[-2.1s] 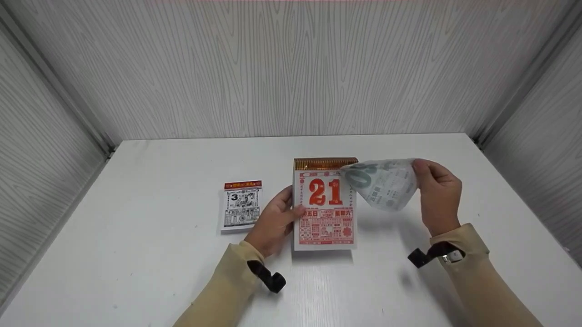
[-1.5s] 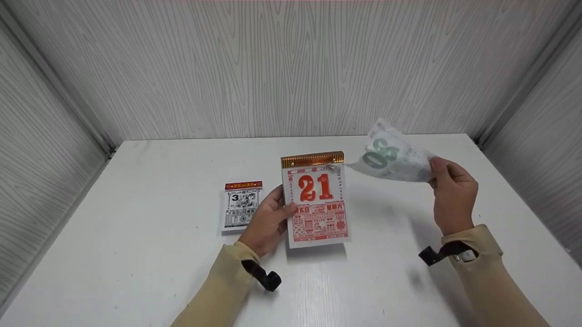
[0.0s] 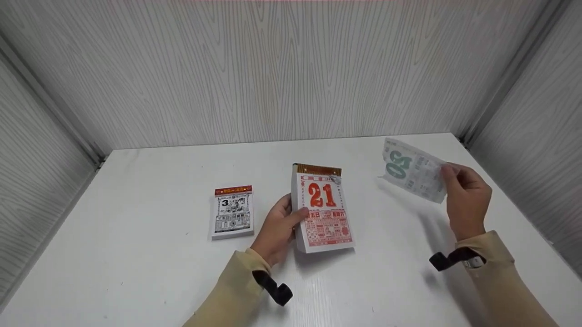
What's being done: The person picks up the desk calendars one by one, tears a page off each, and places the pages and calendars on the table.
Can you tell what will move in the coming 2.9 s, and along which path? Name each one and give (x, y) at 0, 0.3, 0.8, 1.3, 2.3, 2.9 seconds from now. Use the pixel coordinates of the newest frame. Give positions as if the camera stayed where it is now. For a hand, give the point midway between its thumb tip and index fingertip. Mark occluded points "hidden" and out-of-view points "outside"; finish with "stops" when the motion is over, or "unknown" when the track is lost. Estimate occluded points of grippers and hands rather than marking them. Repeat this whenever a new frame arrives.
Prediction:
large tear-off calendar with gold header: (322, 208) (330, 209) (329, 210) (328, 210) (327, 212) (343, 213)
calendar page with green 20: (414, 170) (409, 169) (387, 189) (392, 202) stops
left hand: (299, 193) (310, 195) (306, 197) (301, 200) (284, 201) (217, 199)
right hand: (437, 162) (425, 167) (392, 195) (376, 223) (316, 238) (335, 231)

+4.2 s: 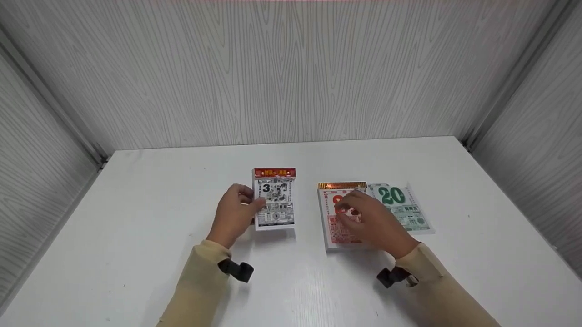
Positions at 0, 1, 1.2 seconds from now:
small tear-off calendar with red header: (274, 199) (316, 201) (317, 200)
left hand: (256, 191) (291, 193) (291, 189)
right hand: (332, 208) (332, 194) (332, 192)

